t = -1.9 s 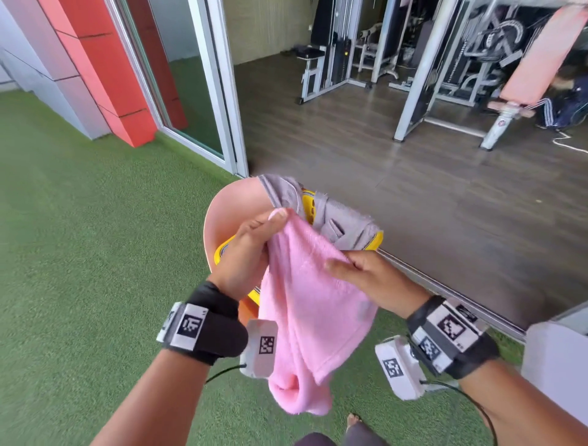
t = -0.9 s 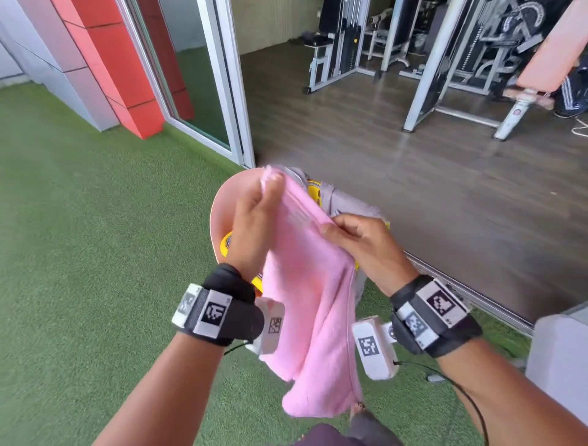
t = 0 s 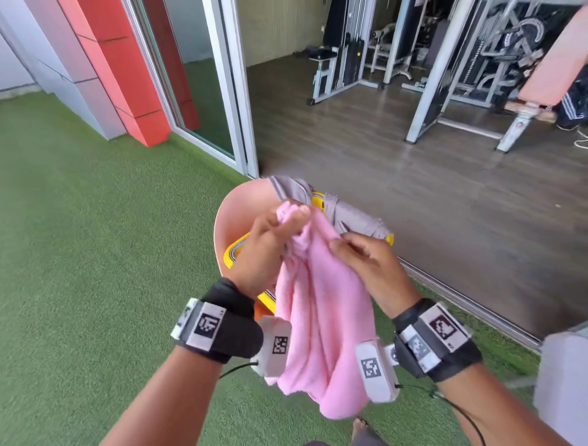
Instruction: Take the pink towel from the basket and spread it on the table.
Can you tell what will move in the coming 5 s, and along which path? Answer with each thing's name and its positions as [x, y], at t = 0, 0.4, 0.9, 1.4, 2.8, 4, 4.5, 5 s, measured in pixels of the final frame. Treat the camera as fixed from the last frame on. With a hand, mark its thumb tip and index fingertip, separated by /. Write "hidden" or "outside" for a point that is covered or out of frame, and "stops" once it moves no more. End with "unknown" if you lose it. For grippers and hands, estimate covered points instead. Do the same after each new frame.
large pink towel: [323, 308] [321, 301] [321, 293] [320, 284] [280, 373] [499, 363] [543, 435] outside
left hand: [307, 209]/[302, 225] [302, 202]/[306, 212] [292, 201]/[288, 214] [305, 213]/[308, 222] [234, 385]/[242, 405] [502, 284]/[511, 312] outside outside
right hand: [330, 244]/[332, 258] [338, 228]/[334, 231] [344, 244]/[361, 263] [350, 231]/[348, 240] [315, 325]/[312, 316] outside outside outside

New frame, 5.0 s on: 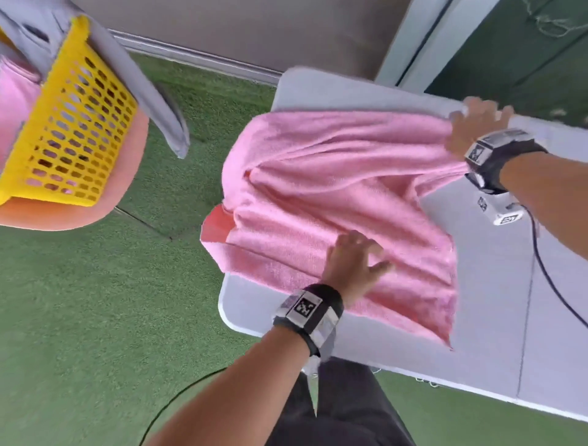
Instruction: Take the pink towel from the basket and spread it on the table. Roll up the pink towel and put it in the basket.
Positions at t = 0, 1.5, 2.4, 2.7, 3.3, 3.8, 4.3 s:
large pink towel: [335, 207] [488, 219] [511, 238] [518, 254] [506, 264] [495, 263] [491, 261]
left hand: [401, 268]/[380, 256] outside outside outside [437, 360]/[446, 344] [331, 318]/[344, 296] [409, 361]/[424, 354]
right hand: [443, 138]/[454, 122] outside outside outside [510, 413]/[505, 395] [456, 364]/[452, 352] [463, 387]/[458, 380]

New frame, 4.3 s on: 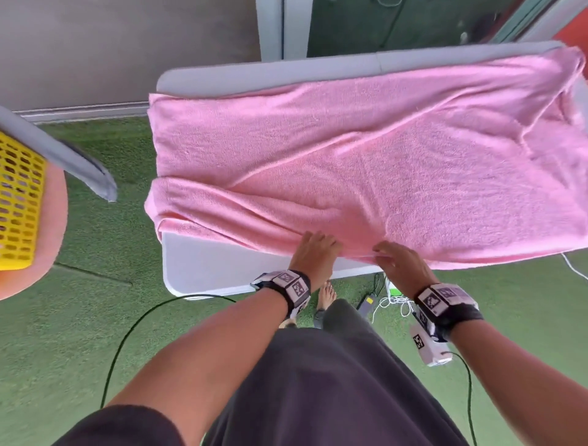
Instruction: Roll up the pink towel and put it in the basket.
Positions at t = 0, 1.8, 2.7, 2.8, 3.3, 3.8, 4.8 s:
large pink towel: [377, 166] [351, 185] [351, 185] [351, 185] [351, 185] [362, 180] [331, 146]

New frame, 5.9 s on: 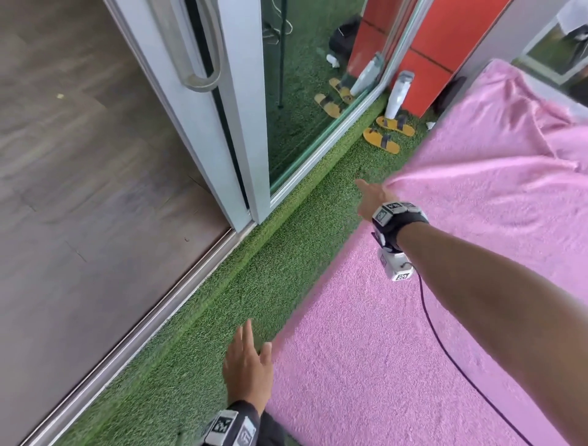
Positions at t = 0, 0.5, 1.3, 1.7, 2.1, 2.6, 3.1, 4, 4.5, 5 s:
large pink towel: [478, 235] [481, 284] [481, 284] [481, 284] [481, 284] [481, 284] [481, 284] [481, 284] [460, 250] [458, 242]

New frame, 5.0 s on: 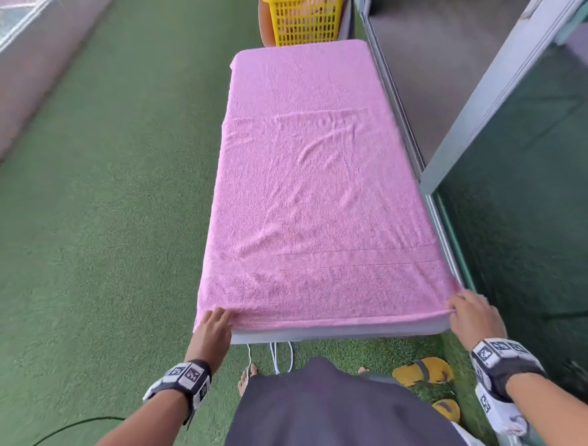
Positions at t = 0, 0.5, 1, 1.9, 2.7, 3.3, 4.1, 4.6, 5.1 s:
left hand: [222, 334]/[233, 319] [224, 346]/[224, 347] [236, 339]/[238, 333] [218, 320]/[218, 304] [219, 316]/[220, 304] [228, 308]/[231, 316] [225, 307]/[232, 312] [222, 313]/[233, 304] [229, 323]/[234, 301]
right hand: [455, 320]/[449, 318] [455, 327]/[453, 333] [439, 330]/[430, 320] [445, 302]/[444, 301] [439, 304]/[438, 295] [438, 307]/[432, 310] [430, 301]/[426, 307] [433, 304]/[421, 293] [428, 302]/[416, 289]

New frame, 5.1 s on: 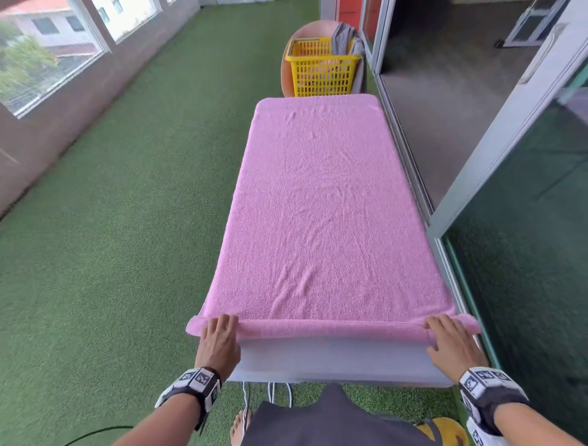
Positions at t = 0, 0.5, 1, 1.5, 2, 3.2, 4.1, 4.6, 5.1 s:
large pink towel: [326, 211] [326, 212] [325, 212] [326, 216] [325, 220] [319, 213] [325, 222] stops
left hand: [228, 357]/[235, 334] [222, 337]/[231, 324] [238, 318]/[240, 330] [245, 335]/[243, 335] [240, 328]/[242, 324] [248, 362]/[252, 331] [246, 323]/[249, 318] [244, 318]/[252, 307] [253, 318]/[254, 324]
right hand: [435, 351]/[423, 335] [437, 341]/[431, 336] [429, 323]/[421, 327] [428, 337]/[423, 329] [426, 324]/[416, 318] [427, 356]/[414, 319] [425, 332]/[417, 323] [415, 318]/[407, 307] [408, 320]/[402, 313]

